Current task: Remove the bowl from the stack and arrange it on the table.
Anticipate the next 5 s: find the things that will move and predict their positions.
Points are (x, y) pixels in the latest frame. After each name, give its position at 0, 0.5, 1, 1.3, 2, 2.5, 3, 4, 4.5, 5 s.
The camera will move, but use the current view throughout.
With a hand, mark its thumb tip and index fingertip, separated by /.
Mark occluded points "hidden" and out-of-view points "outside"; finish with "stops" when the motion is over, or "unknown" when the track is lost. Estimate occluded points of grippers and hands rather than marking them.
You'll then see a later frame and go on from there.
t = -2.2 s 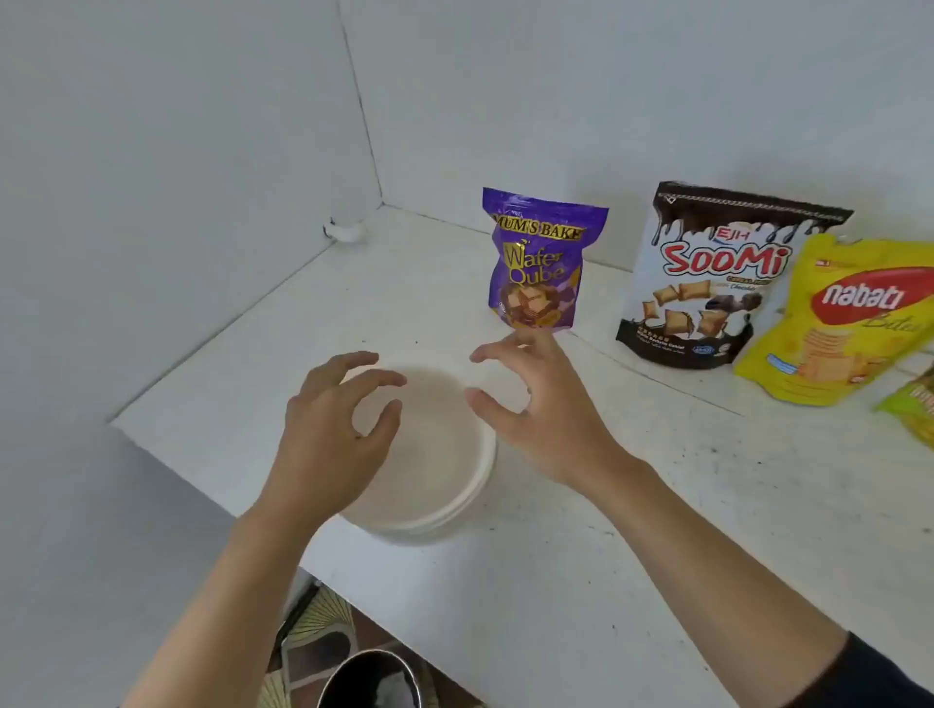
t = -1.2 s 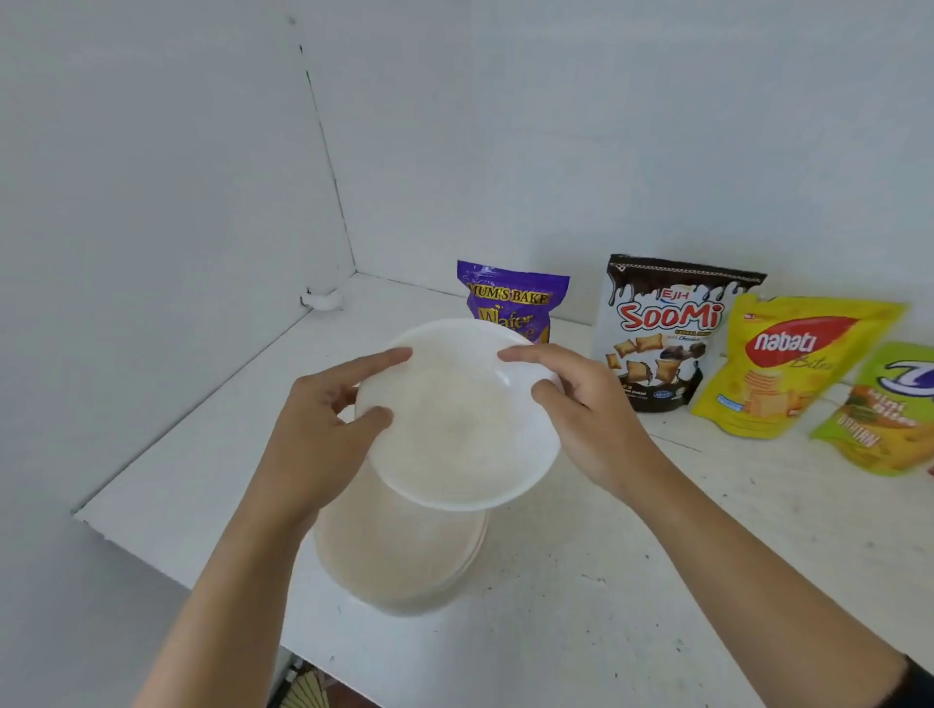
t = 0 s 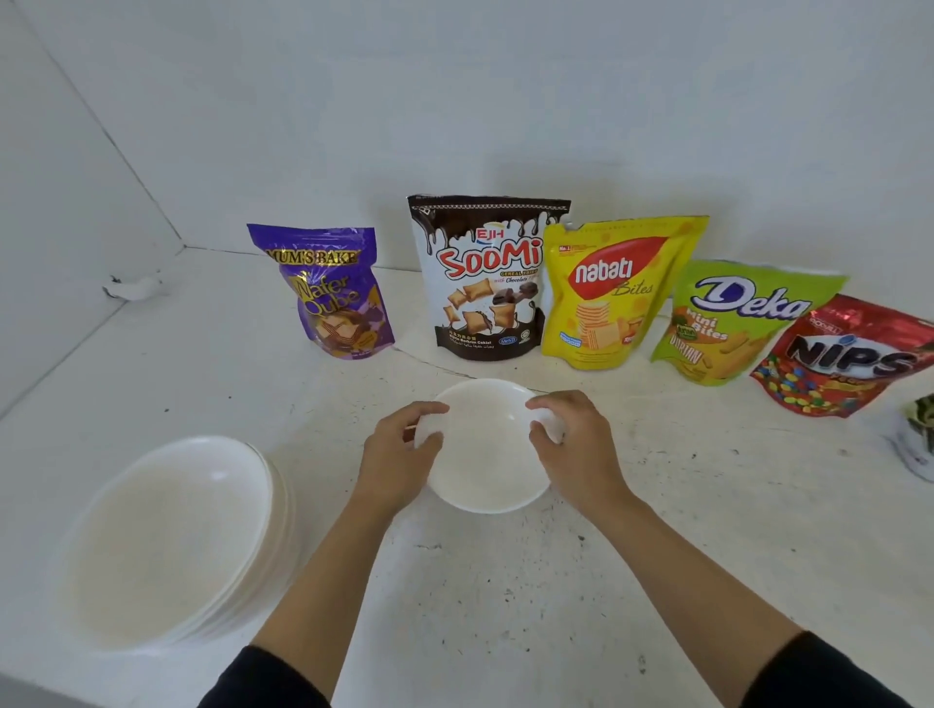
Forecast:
small white bowl: (166, 540) (166, 540) (166, 540) (179, 534) (255, 378) (665, 376) (700, 450) (677, 450) stops
left hand: (435, 430)/(446, 404) (257, 415)/(270, 391) (120, 556)/(118, 521) (102, 587)/(116, 511) (145, 417)/(161, 348) (573, 379)/(620, 323) (626, 450)/(660, 408) (611, 355)/(615, 334) (238, 459)/(238, 441) (121, 563)/(110, 525)
right hand: (536, 429)/(525, 407) (330, 387)/(320, 377) (219, 514)/(207, 477) (267, 509)/(225, 469) (366, 355)/(324, 330) (758, 383)/(737, 354) (770, 459)/(745, 428) (656, 366)/(654, 359) (321, 424)/(313, 402) (240, 514)/(221, 493)

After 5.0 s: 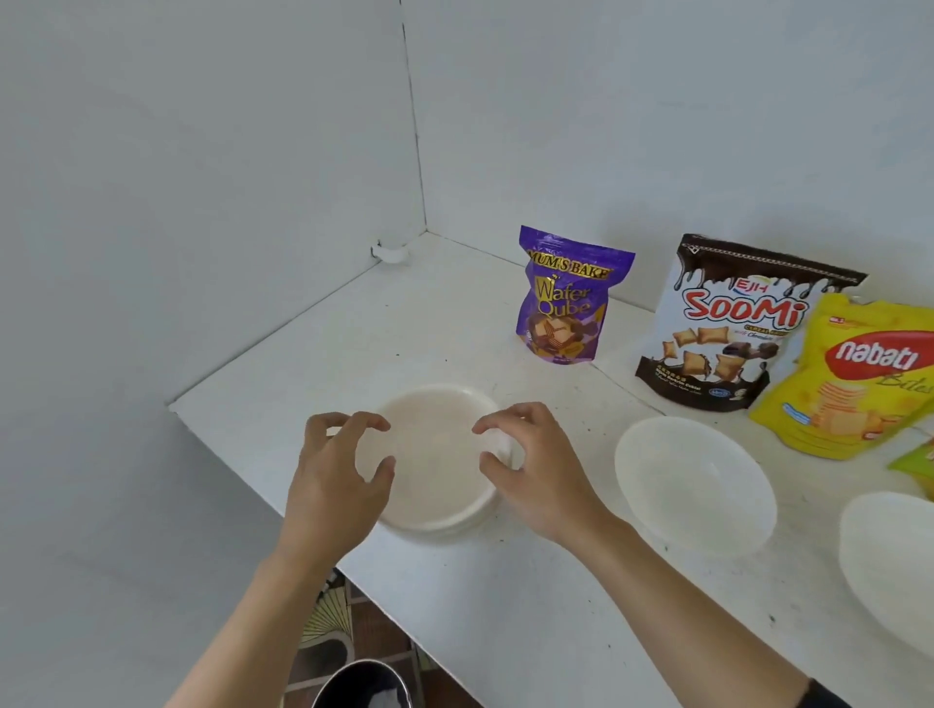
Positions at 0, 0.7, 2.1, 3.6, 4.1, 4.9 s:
small white bowl: (432, 454) (436, 414) outside outside stops
large white bowl: hidden (443, 473) (443, 473) (443, 473) (443, 473) (433, 455)
left hand: (389, 456)/(390, 425) (362, 426)/(382, 374) outside outside (605, 467)/(608, 448) (368, 472)/(388, 422)
right hand: (480, 454)/(470, 432) (500, 428)/(475, 389) outside outside (728, 492)/(720, 452) (494, 467)/(474, 426)

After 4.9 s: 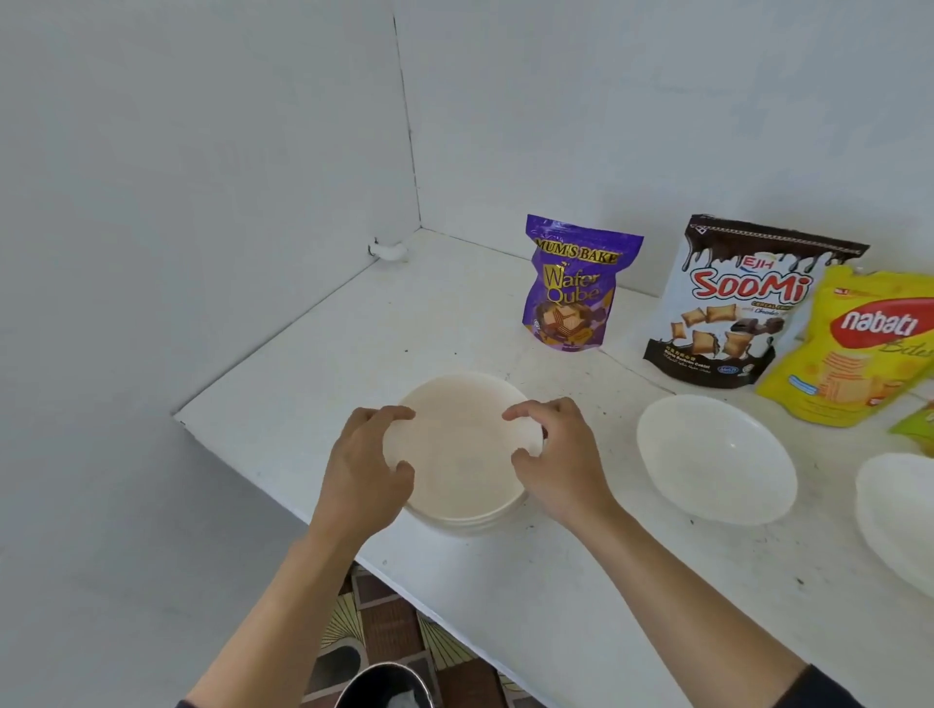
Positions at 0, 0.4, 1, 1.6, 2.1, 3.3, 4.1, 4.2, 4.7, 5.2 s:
large white bowl: (461, 445) (465, 440) (517, 387) (658, 536) (674, 603) (694, 617) stops
large white bowl: hidden hidden (466, 466) (466, 466) (466, 466) (463, 450) (467, 442) (471, 434) (684, 397) outside
left hand: (398, 466)/(413, 415) (383, 457)/(407, 399) (419, 389)/(463, 324) (572, 512)/(634, 465) (591, 570)/(648, 541) (418, 448)/(423, 421) (389, 457)/(420, 405) (387, 445)/(419, 389) (566, 392)/(618, 330) (878, 583)/outside
right hand: (523, 452)/(501, 413) (537, 444)/(507, 410) (595, 404)/(573, 358) (759, 582)/(733, 504) (762, 657)/(740, 584) (500, 450)/(506, 432) (544, 442)/(510, 399) (548, 436)/(514, 389) (808, 427)/(765, 371) outside

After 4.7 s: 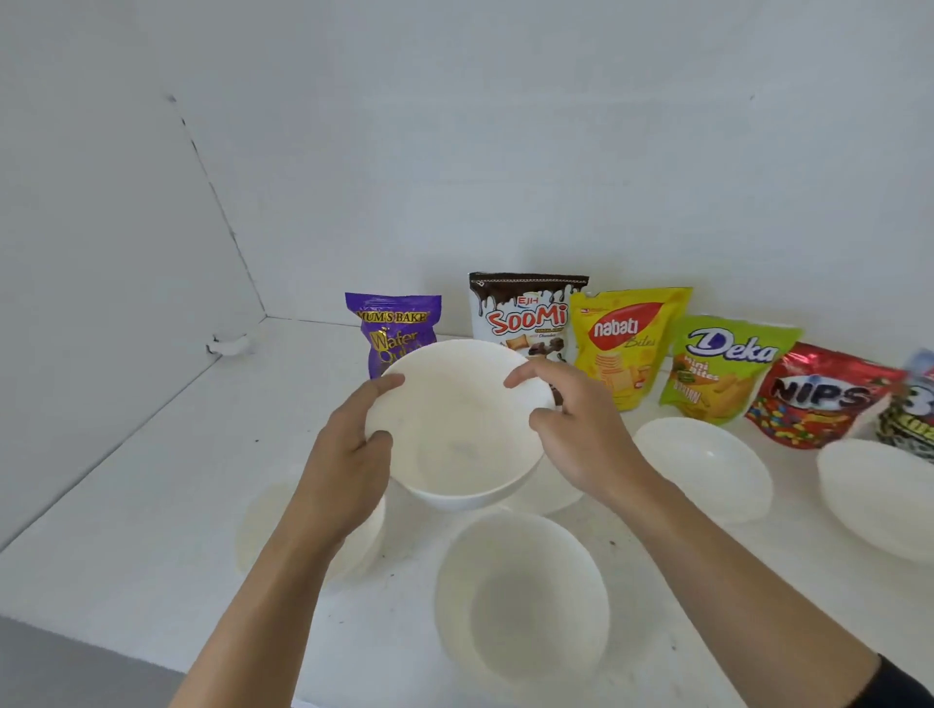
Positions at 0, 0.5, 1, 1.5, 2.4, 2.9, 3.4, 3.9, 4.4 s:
large white bowl: (460, 420) (706, 515) (736, 623) (730, 609) stops
large white bowl: (304, 531) (304, 531) (304, 531) (304, 531) (304, 531) (325, 492) (506, 408) (892, 503) outside
left hand: (370, 441)/(402, 379) (626, 523)/(667, 459) (679, 613)/(719, 558) (705, 505)/(698, 488) (280, 545)/(269, 524) (275, 537)/(282, 485) (446, 440)/(453, 378) (844, 537)/(859, 455) outside
right hand: (546, 420)/(507, 386) (814, 541)/(761, 489) (839, 642)/(791, 585) (730, 499)/(711, 481) (347, 504)/(343, 491) (393, 485)/(363, 457) (582, 409)/(545, 374) outside outside

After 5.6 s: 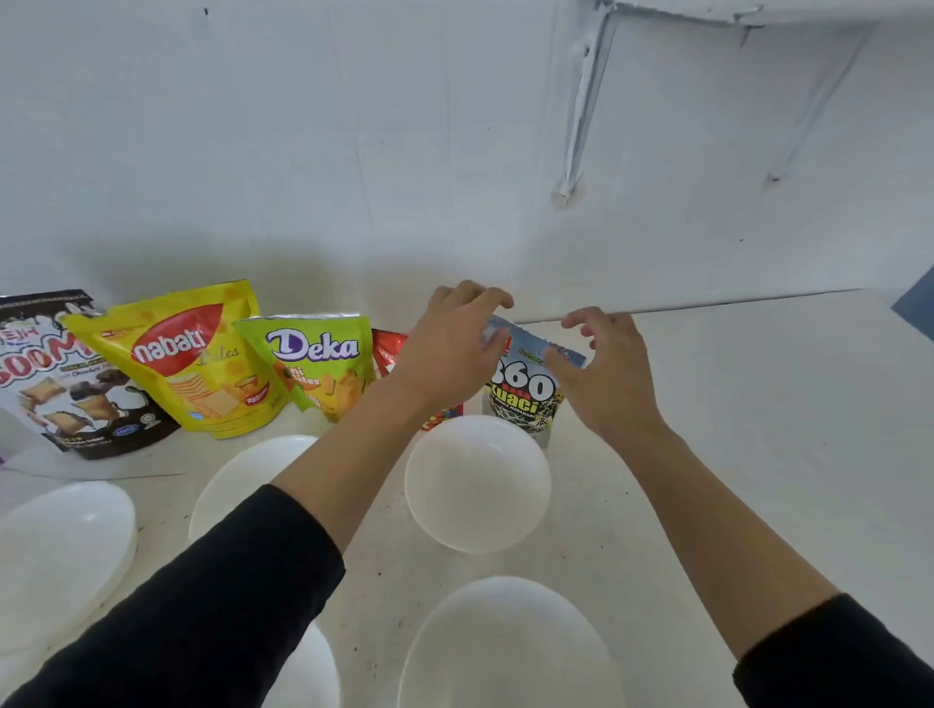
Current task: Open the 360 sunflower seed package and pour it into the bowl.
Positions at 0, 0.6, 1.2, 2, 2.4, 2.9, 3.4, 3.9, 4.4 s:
360 sunflower seed package: (525, 382) (565, 346) (303, 497) outside outside outside outside outside outside
left hand: (503, 327)/(508, 303) (523, 281)/(528, 281) (124, 446)/(120, 460) outside outside outside outside outside outside
right hand: (550, 348)/(561, 330) (608, 302)/(598, 302) (293, 428)/(287, 445) outside outside outside outside outside outside

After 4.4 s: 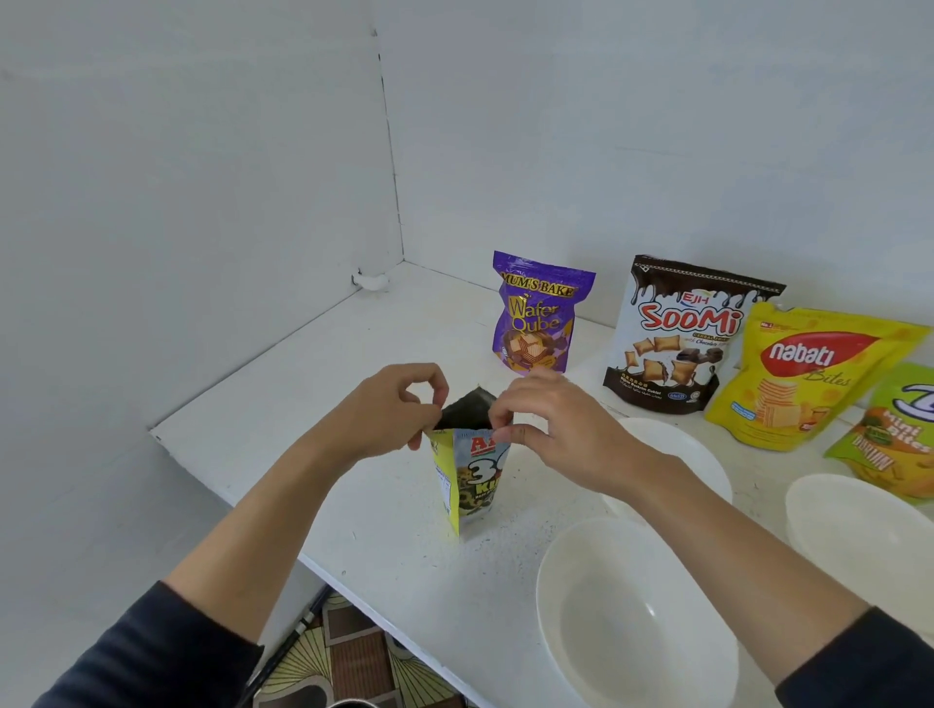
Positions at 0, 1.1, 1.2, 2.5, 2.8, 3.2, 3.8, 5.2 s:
360 sunflower seed package: (470, 461) (475, 454) (488, 465) (566, 417) (566, 444) (578, 489) (567, 516) (583, 489)
left hand: (427, 412)/(440, 409) (475, 461)/(456, 399) (473, 454)/(456, 402) (491, 427)/(499, 397) (504, 438)/(508, 407) (519, 464)/(530, 432) (517, 471)/(532, 445) (559, 429)/(571, 405)
right hand: (492, 430)/(494, 430) (484, 441)/(499, 442) (483, 421)/(496, 426) (637, 389)/(654, 352) (647, 438)/(654, 397) (641, 502)/(643, 480) (619, 554)/(636, 533) (652, 518)/(648, 515)

